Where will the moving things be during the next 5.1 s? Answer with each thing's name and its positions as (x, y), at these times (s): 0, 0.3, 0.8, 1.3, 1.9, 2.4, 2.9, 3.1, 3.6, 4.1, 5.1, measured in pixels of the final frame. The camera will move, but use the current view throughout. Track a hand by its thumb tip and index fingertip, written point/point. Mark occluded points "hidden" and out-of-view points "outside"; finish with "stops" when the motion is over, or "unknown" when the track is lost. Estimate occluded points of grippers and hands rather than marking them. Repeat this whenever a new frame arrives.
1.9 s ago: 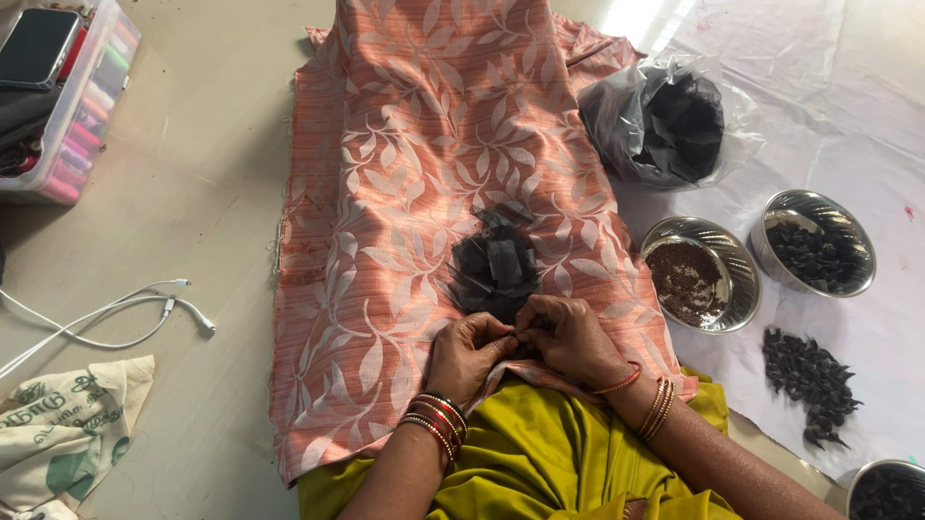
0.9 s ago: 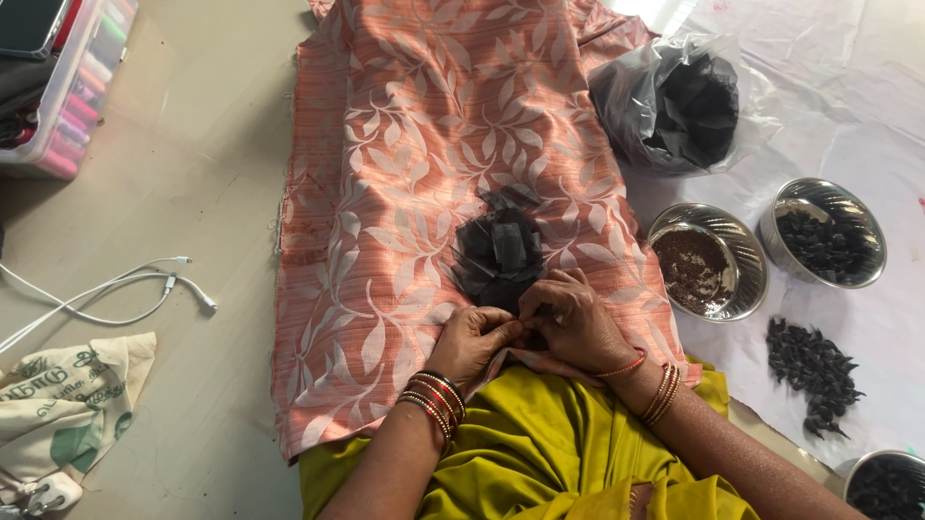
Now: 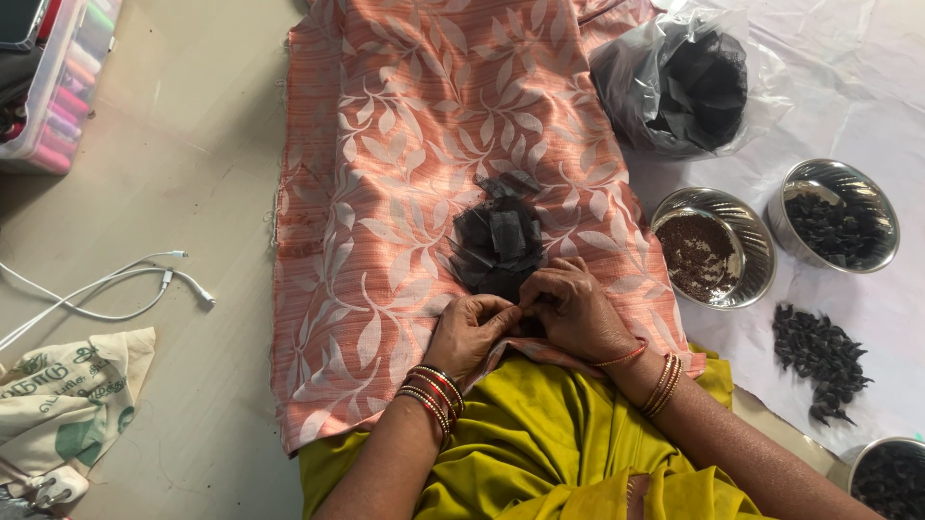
left hand: (518, 311)/(523, 317) (521, 316)/(522, 315) (522, 317)/(520, 312) (516, 326)/(512, 318) (515, 317)/(524, 321) (520, 328)/(521, 320) (527, 324)/(528, 317) (523, 323)/(525, 315) (524, 323)/(530, 323) (531, 325)/(529, 324) (519, 325)/(522, 324)
right hand: (534, 311)/(532, 303) (531, 315)/(531, 304) (531, 312)/(529, 300) (528, 314)/(530, 304) (524, 350)/(509, 291) (529, 327)/(542, 331) (550, 314)/(560, 325) (537, 323)/(547, 342) (533, 349)/(522, 304) (533, 343)/(554, 333) (531, 341)/(501, 290)

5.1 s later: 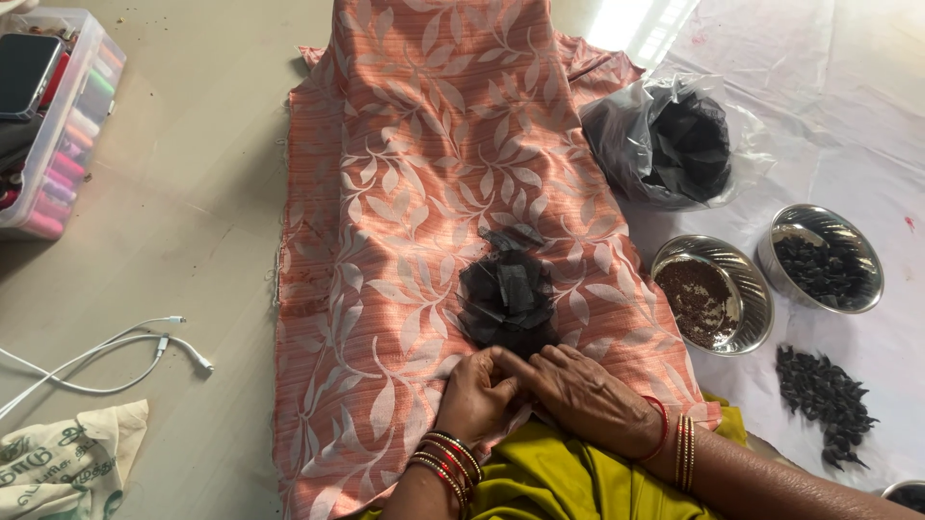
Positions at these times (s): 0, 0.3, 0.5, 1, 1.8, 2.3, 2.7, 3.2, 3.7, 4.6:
left hand: (521, 380)/(524, 379) (525, 361)/(526, 375) (527, 382)/(527, 378) (529, 379)/(524, 381) (518, 380)/(520, 374) (533, 370)/(542, 373) (526, 365)/(526, 359) (522, 362)/(522, 359) (519, 374)/(516, 364) (516, 357)/(511, 349)
right hand: (535, 399)/(503, 348) (533, 398)/(517, 326) (535, 397)/(507, 338) (527, 399)/(511, 316) (524, 401)/(513, 302) (525, 398)/(508, 308) (523, 384)/(515, 294) (516, 396)/(509, 296) (525, 375)/(504, 298) (518, 359)/(499, 307)

